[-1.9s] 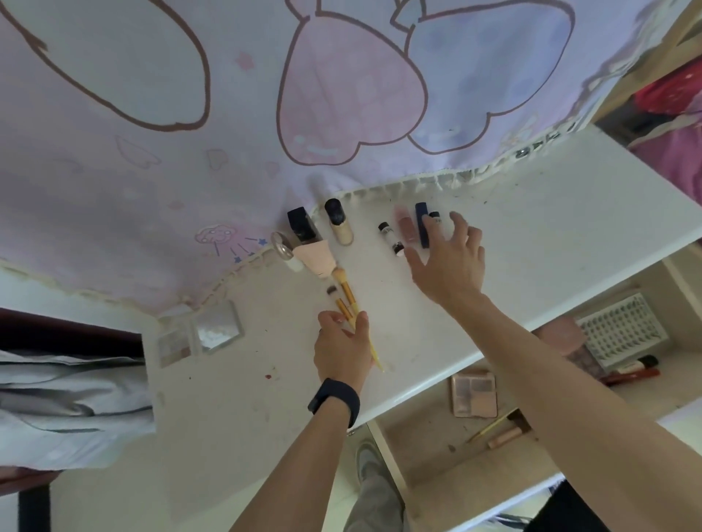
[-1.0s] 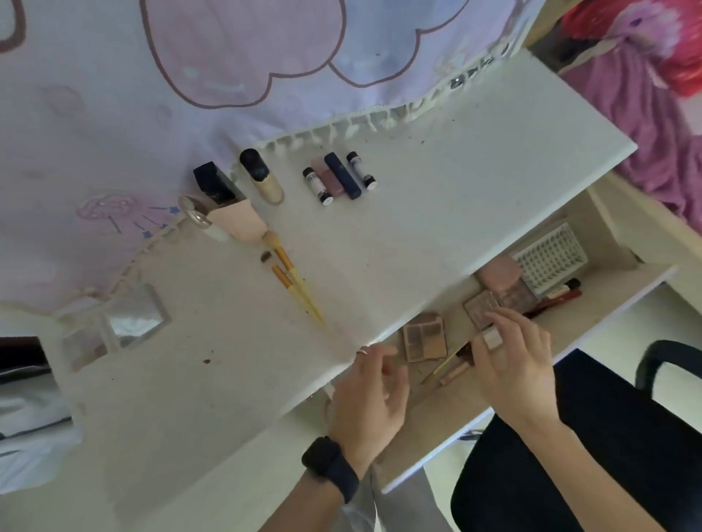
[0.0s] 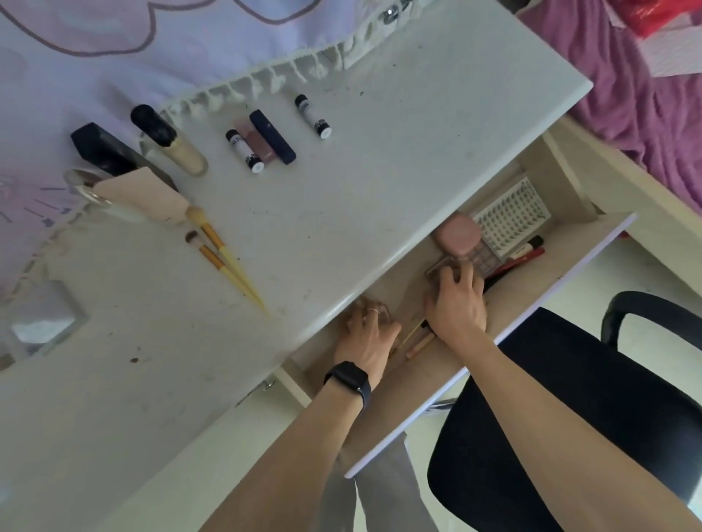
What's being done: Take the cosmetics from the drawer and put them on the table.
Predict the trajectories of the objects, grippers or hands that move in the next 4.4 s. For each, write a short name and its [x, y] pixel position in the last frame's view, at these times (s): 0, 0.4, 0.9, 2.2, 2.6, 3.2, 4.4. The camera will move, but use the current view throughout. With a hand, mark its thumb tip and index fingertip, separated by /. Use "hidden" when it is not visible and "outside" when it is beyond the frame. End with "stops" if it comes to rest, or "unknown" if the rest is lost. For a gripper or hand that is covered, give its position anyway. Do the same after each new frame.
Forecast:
large brown makeup palette: [371, 315] [368, 319] [392, 371] [10, 411] [13, 402] outside hidden
small square eyeshadow palette: [442, 272] [440, 275] [432, 286] [79, 363] [89, 362] stops
left hand: [365, 347]/[389, 325] [359, 366]/[376, 343] [397, 372]/[408, 336] [11, 408]/outside [30, 396]/outside [41, 421]/outside [452, 261]/[467, 239]
right hand: [433, 300]/[445, 281] [436, 298]/[452, 266] [419, 300]/[445, 273] [50, 391]/[79, 331] [63, 369]/[90, 330] [89, 362]/[113, 320] [466, 279]/[492, 249]

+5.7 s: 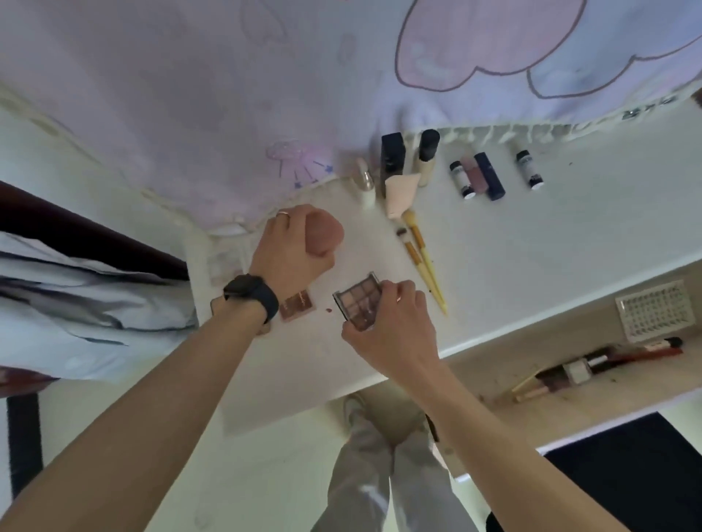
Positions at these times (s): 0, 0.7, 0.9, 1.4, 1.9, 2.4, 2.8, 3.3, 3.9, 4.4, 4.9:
dark-rimmed nine-pan eyeshadow palette: [360, 302] [341, 285] stops
thin yellow brush: [526, 381] [526, 381] [526, 381] [526, 381] [534, 371] [526, 393] [519, 413] [509, 440] [410, 313] [397, 256] [401, 272]
slim peach cosmetic tube: [532, 393] [532, 393] [532, 393] [532, 393] [532, 393] [536, 394] [540, 396] [520, 408] [404, 254] [423, 247] [450, 176]
small clear square case: [577, 372] [577, 372] [577, 372] [577, 372] [578, 370] [565, 371] [579, 355] [608, 369] [510, 316] [490, 292] [530, 264]
left hand: [329, 255]/[312, 212] [331, 249]/[327, 207] [326, 255]/[327, 208] [478, 365]/[485, 343] [538, 403]/[530, 380] [539, 385]/[526, 377] [546, 392]/[523, 403] [533, 423]/[515, 433] [414, 276]/[410, 302] [436, 267]/[433, 287] [465, 193]/[446, 208]
right hand: [347, 322]/[380, 291] [333, 288]/[362, 266] [337, 284]/[363, 266] [517, 396]/[519, 382] [589, 377]/[604, 370] [573, 366]/[584, 363] [588, 353]/[598, 364] [619, 364]/[620, 374] [516, 311]/[519, 312] [494, 284]/[498, 287] [533, 254]/[536, 261]

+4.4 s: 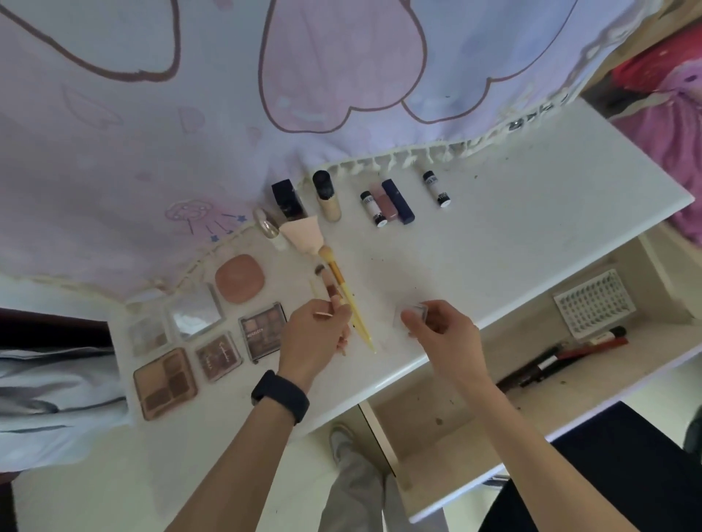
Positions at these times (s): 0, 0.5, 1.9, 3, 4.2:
thin yellow brush: [317, 296] [323, 313] stops
slim peach cosmetic tube: [330, 287] [359, 208] [369, 221] stops
small clear square case: [411, 318] [449, 282] [281, 380] [284, 387] [284, 387]
long black makeup pencil: [526, 369] [526, 369] [526, 369] [547, 365] [500, 384]
brown lip gloss with silver cap: [539, 367] [539, 367] [539, 367] [554, 371] [512, 384]
red makeup pencil: [593, 349] [593, 349] [593, 349] [614, 342] [580, 401]
left hand: [347, 305]/[347, 326] [377, 222]/[365, 238] [273, 384]/[262, 387] [537, 379]/[523, 371] [513, 389]/[513, 394]
right hand: [407, 313]/[413, 315] [444, 275]/[450, 281] [382, 330]/[393, 305] [571, 369]/[564, 352] [581, 357]/[564, 349]

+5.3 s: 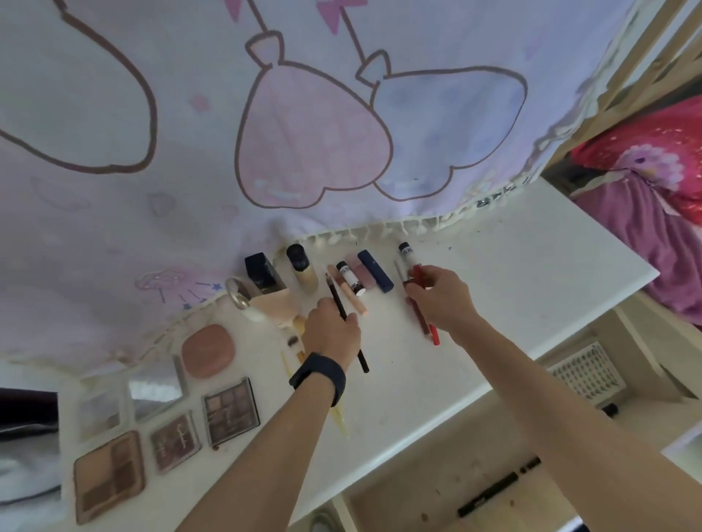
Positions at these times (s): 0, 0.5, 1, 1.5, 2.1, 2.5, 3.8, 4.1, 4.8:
long black makeup pencil: [347, 321] [349, 302] stops
brown lip gloss with silver cap: [411, 296] [391, 269] stops
red makeup pencil: [427, 312] [403, 282] [407, 287] stops
black eyeliner pen: [489, 494] [489, 494] [489, 494] [547, 459] [549, 455] [566, 446] [344, 322] [340, 306] [345, 309]
small beige concealer with black cap: [607, 412] [607, 412] [607, 412] [607, 412] [602, 415] [599, 417] [454, 299] [432, 273] [424, 259]
left hand: [349, 311]/[338, 311] [356, 303]/[348, 290] [421, 380]/[422, 350] [519, 489]/[512, 460] [511, 476]/[504, 480] [551, 452]/[541, 456] [344, 298]/[345, 317] [351, 307]/[326, 286] [363, 319]/[349, 293]
right hand: [413, 282]/[408, 272] [415, 303]/[405, 280] [485, 403]/[485, 375] [591, 454]/[579, 437] [594, 430]/[585, 413] [581, 424]/[623, 392] [459, 325]/[446, 272] [449, 301]/[426, 245] [442, 301]/[423, 260]

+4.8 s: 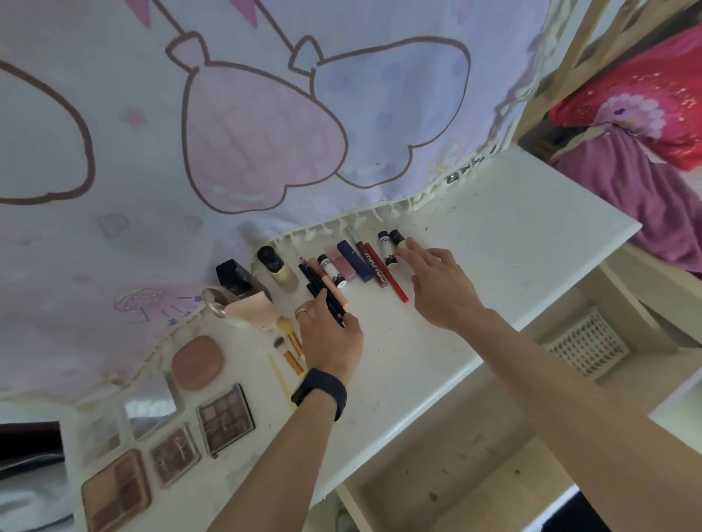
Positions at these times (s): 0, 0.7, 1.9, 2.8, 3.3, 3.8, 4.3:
false eyelash tray: [587, 346] [587, 346] [584, 340] [496, 201] stops
left hand: [345, 311]/[328, 288] [481, 340]/[483, 296] [515, 327]/[519, 285] [516, 327]/[496, 274] [515, 328]/[497, 275] [496, 354]/[490, 308] [451, 381]/[474, 345]
right hand: [422, 283]/[398, 244] [555, 377]/[573, 360] [591, 346]/[600, 345] [504, 205]/[510, 221] [505, 199]/[511, 222] [646, 414]/[653, 408] [605, 470]/[553, 450]

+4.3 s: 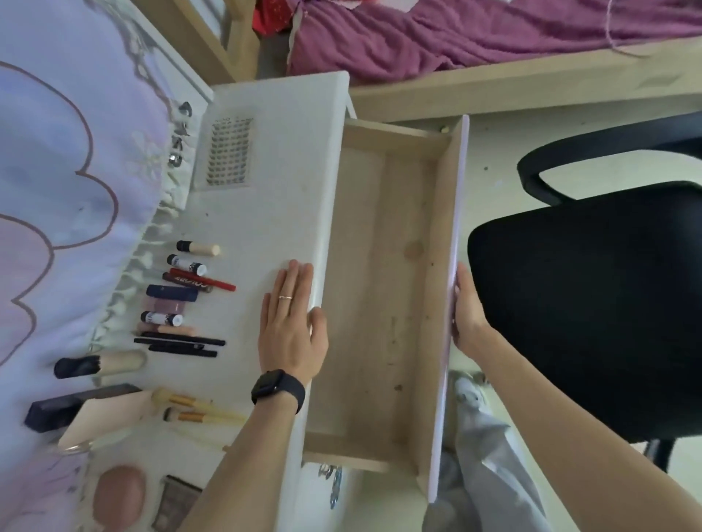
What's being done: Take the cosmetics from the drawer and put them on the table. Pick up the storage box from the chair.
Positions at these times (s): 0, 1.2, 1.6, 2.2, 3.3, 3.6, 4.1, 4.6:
wooden drawer with lilac front: [386, 296] [341, 271] [333, 263] [344, 251] hidden hidden hidden hidden
left hand: [311, 310]/[305, 268] [321, 307]/[302, 268] [329, 318]/[304, 269] [332, 316]/[308, 269] unknown
right hand: [455, 264]/[425, 282] [344, 246]/[336, 267] [341, 247]/[327, 265] [465, 312]/[458, 287] unknown

